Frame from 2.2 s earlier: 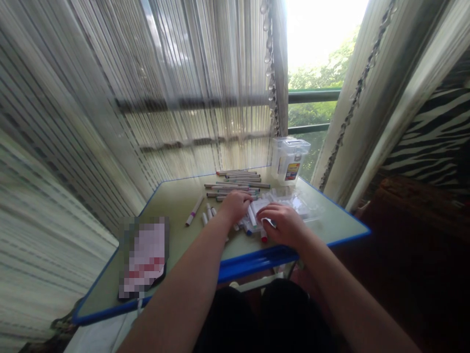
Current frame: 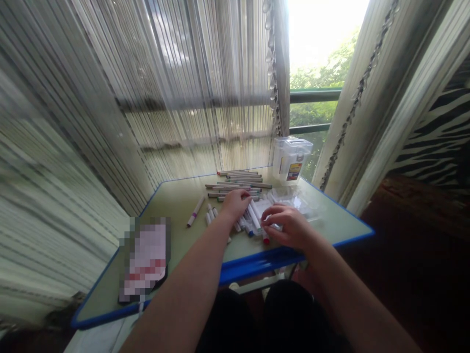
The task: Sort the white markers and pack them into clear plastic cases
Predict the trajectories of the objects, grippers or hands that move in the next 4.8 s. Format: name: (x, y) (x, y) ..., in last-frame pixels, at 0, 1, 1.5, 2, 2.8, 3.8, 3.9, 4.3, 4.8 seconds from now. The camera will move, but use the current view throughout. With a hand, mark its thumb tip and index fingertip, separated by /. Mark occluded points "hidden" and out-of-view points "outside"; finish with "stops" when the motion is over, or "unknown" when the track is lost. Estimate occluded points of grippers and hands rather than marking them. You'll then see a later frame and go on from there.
white marker: (264, 218) (258, 211) (256, 211) stops
left hand: (251, 198)/(251, 197) (244, 199)/(247, 195) stops
right hand: (265, 227)/(262, 232) (263, 223)/(261, 222) (265, 219)/(264, 219) (264, 224)/(263, 209) (264, 218)/(262, 215) (262, 218)/(256, 215) (261, 219)/(255, 216) (261, 217)/(256, 215) (263, 214)/(260, 218)

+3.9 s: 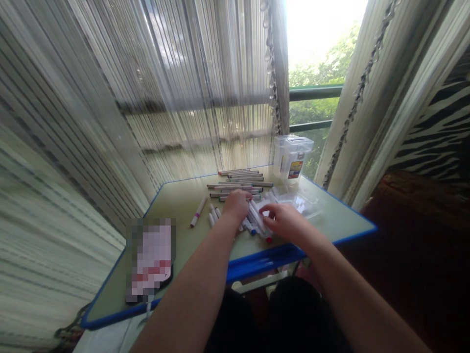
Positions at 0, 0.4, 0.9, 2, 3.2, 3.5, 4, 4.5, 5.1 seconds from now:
white marker with dark band: hidden hidden hidden (209, 225) (211, 227) (209, 225) (213, 221) (215, 214) (267, 189)
right hand: (264, 217)/(258, 214) (263, 215)/(259, 214) (265, 212)/(262, 216) (218, 244)/(212, 236) (225, 236)/(224, 242) (230, 233)/(227, 240) (224, 239)/(224, 243) (227, 238)/(227, 241) (277, 204)/(275, 210)

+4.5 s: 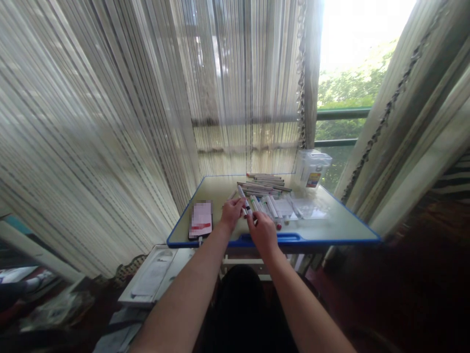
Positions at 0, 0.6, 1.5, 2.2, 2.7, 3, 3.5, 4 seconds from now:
white marker with dark band: (244, 199) (284, 189) (281, 205) stops
left hand: (246, 198)/(247, 204) (281, 175)/(278, 175) (276, 191)/(275, 193) stops
right hand: (250, 215)/(249, 219) (289, 200)/(288, 204) (283, 208)/(285, 213) (283, 208)/(285, 213) (283, 207)/(282, 207) (282, 207)/(281, 204) (282, 208)/(279, 206) (281, 208)/(278, 208)

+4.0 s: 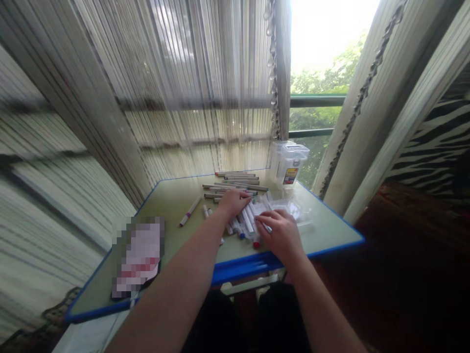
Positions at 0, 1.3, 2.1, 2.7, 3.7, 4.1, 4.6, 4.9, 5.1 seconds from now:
left hand: (251, 199)/(252, 198) (241, 198)/(246, 198) (247, 201)/(248, 201) (243, 194)/(245, 194) (191, 202)/(194, 198) (198, 220)/(198, 213) (200, 222)/(205, 214) stops
right hand: (257, 220)/(254, 220) (265, 227)/(254, 221) (259, 226)/(254, 219) (261, 221)/(257, 218) (227, 220)/(220, 205) (218, 241)/(208, 229) (213, 244)/(206, 235) (213, 246)/(205, 236) (211, 249)/(203, 242)

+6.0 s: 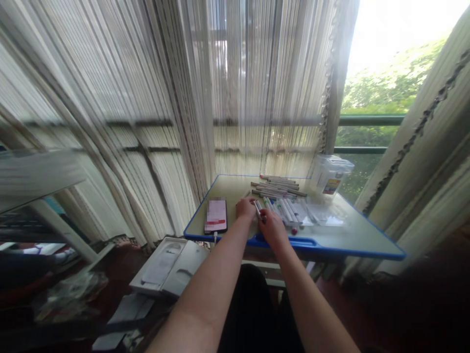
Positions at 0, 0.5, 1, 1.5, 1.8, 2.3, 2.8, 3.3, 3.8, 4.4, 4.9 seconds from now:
left hand: (253, 205)/(255, 199) (254, 203)/(259, 200) (247, 195)/(249, 187) (243, 197)/(249, 193) (242, 198)/(248, 191) (243, 196)/(247, 189) (243, 197)/(247, 193) (241, 196)/(245, 195) (240, 196)/(245, 195) (240, 196)/(245, 196) (239, 197)/(241, 191)
right hand: (262, 219)/(258, 213) (272, 212)/(265, 211) (270, 211)/(266, 210) (265, 213)/(261, 210) (266, 213)/(263, 208) (267, 212)/(262, 209) (270, 210)/(266, 205) (270, 209)/(265, 213) (269, 210)/(266, 207) (269, 211)/(269, 205) (267, 212)/(266, 209)

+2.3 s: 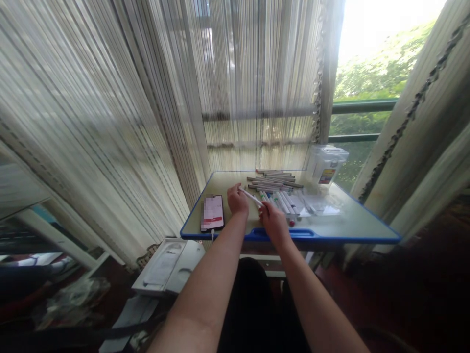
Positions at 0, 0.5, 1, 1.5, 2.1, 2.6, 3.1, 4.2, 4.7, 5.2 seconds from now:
white marker with pinkish end: (251, 197) (252, 196) (251, 198) (251, 197) (250, 199) (252, 194) (257, 196) (265, 199) (266, 198) (251, 179)
left hand: (238, 193)/(242, 185) (238, 193)/(242, 190) (236, 193)/(240, 191) (235, 193)/(240, 191) (235, 193)/(240, 192) (234, 194)/(236, 187) (244, 192)/(244, 191) (257, 199)/(261, 193) (260, 198)/(262, 196) (253, 188)/(253, 190)
right hand: (263, 207)/(258, 204) (265, 205)/(262, 200) (265, 204)/(261, 208) (265, 205)/(262, 202) (264, 206)/(264, 200) (263, 207)/(262, 204) (266, 204)/(268, 203) (275, 203)/(273, 202) (277, 204)/(277, 199) (271, 209)/(266, 203)

